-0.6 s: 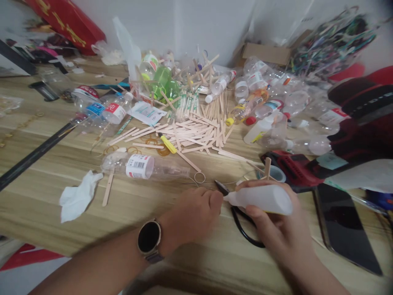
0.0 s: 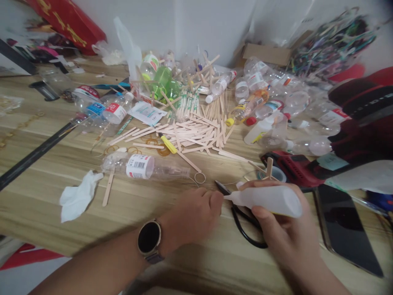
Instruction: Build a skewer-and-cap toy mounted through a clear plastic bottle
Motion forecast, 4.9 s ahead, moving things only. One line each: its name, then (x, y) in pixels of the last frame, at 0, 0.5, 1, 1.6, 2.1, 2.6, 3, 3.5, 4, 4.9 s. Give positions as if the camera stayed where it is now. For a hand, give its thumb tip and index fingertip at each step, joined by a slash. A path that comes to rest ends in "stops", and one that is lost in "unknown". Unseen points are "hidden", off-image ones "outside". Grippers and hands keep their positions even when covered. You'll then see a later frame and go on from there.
small white glue bottle with yellow label: (268, 200) (267, 200) (267, 199) (269, 197) (274, 196) (278, 192) (276, 186) (285, 175) (249, 169) (242, 162)
wooden skewer with white cap and crossed sticks: hidden hidden hidden hidden (224, 196) (225, 195) (217, 185) (209, 184) (200, 176) (206, 180)
left hand: (215, 202)/(216, 208) (213, 202)/(215, 211) (215, 202)/(216, 209) (214, 200)/(216, 207) (216, 201)/(217, 207) (215, 199)/(215, 207) (210, 187)/(210, 190) (206, 180)/(205, 183) (202, 169)/(199, 174) (207, 173)/(204, 180)
right hand: (245, 201)/(252, 187) (244, 202)/(251, 188) (245, 202)/(253, 187) (250, 199)/(257, 186) (251, 198)/(258, 185) (262, 189)/(267, 179) (286, 189)/(273, 180) (301, 172)/(265, 169) (232, 172)/(237, 164) (234, 185)/(234, 183)

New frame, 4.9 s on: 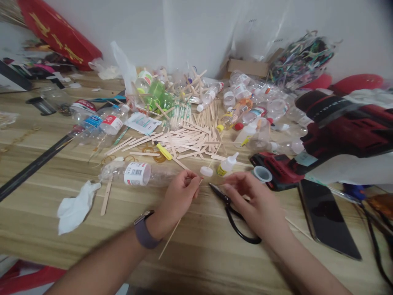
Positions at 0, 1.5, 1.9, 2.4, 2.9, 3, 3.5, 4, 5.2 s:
wooden skewer with white cap and crossed sticks: (200, 183) (209, 190) (211, 188) (210, 185) (209, 186) (209, 186) (209, 185) (208, 185) (206, 184)
left hand: (201, 176)/(199, 182) (203, 184)/(203, 183) (209, 189)/(207, 200) (208, 188)/(205, 200) (206, 189)/(205, 200) (206, 189)/(207, 200) (206, 189)/(207, 197) (206, 189)/(208, 197) (204, 180)/(202, 195)
right hand: (225, 185)/(225, 183) (219, 183)/(209, 180) (220, 183)/(209, 178) (221, 173)/(215, 169) (207, 173)/(210, 180) (208, 176)/(209, 181) (207, 174)/(209, 182) (207, 178)/(199, 176) (213, 188)/(211, 192)

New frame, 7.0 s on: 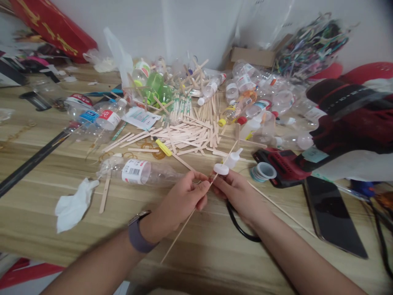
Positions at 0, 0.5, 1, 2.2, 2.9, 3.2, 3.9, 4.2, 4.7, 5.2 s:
left hand: (210, 180)/(209, 186) (204, 173)/(204, 184) (205, 175)/(203, 185) (206, 180)/(206, 188) stops
right hand: (209, 173)/(212, 184) (211, 183)/(213, 191) (214, 186)/(214, 194) (214, 185)/(215, 194) (213, 186)/(213, 196) (213, 186)/(216, 198) (215, 187)/(216, 196) (217, 188)/(218, 195) stops

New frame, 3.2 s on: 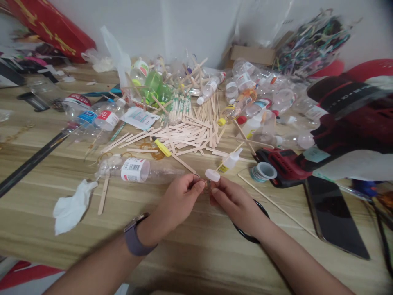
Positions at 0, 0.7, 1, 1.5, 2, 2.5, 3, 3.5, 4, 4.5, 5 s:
wooden skewer with white cap and crossed sticks: (206, 182) (208, 180) (208, 180) (208, 181) (209, 182) (212, 185) (214, 185) (213, 184) (214, 183) (215, 185) (215, 187)
clear plastic bottle with red and white label: (141, 170) (135, 170) (134, 170) (134, 170) (134, 170) (134, 172) (132, 178) (131, 182) (130, 183) (129, 186) (129, 186)
left hand: (204, 180)/(204, 189) (204, 182)/(203, 185) (205, 183)/(204, 187) (205, 182)/(207, 189) (205, 182)/(206, 193) (208, 184)/(209, 199) (215, 192)/(210, 196) (211, 188)/(206, 193) (211, 188)/(207, 196) (211, 188)/(207, 200) (211, 189)/(207, 205)
right hand: (212, 187)/(215, 199) (214, 188)/(215, 197) (216, 189)/(217, 196) (218, 188)/(220, 195) (219, 187)/(219, 194) (217, 188)/(215, 195) (217, 187)/(215, 192) stops

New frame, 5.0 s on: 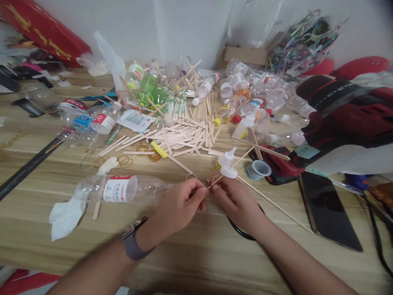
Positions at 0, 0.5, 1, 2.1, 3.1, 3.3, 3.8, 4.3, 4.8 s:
wooden skewer with white cap and crossed sticks: (211, 186) (210, 185) (210, 185) (210, 185) (209, 186) (208, 187) (207, 187) (208, 188) (206, 193)
left hand: (206, 188)/(203, 204) (206, 187)/(202, 204) (205, 187)/(202, 204) (207, 185)/(205, 205) (209, 185)/(208, 200) (209, 184)/(208, 200) (211, 184)/(209, 201) (210, 186)/(208, 203) (215, 178)/(207, 165)
right hand: (214, 185)/(212, 191) (213, 183)/(211, 190) (214, 184)/(211, 192) (212, 182)/(212, 194) (210, 183)/(207, 186) (210, 182)/(206, 188) (209, 182)/(209, 191) (210, 181)/(205, 187) (209, 184)/(204, 187)

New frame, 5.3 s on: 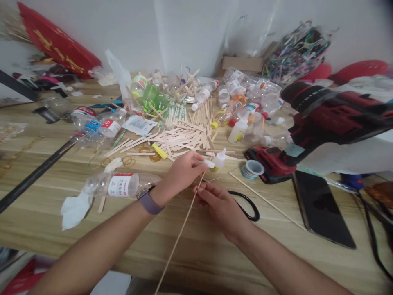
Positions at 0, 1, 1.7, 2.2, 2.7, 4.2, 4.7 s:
wooden skewer with white cap and crossed sticks: (198, 188) (189, 195) (192, 189) (198, 181) (198, 182) (186, 186) (184, 185)
left hand: (207, 165)/(203, 161) (193, 167)/(196, 166) unknown
right hand: (195, 187)/(195, 194) (190, 184)/(188, 190) (191, 182)/(190, 187) (195, 181)/(195, 190) (195, 182)/(194, 192) (182, 188)/(184, 197) (179, 186)/(183, 196)

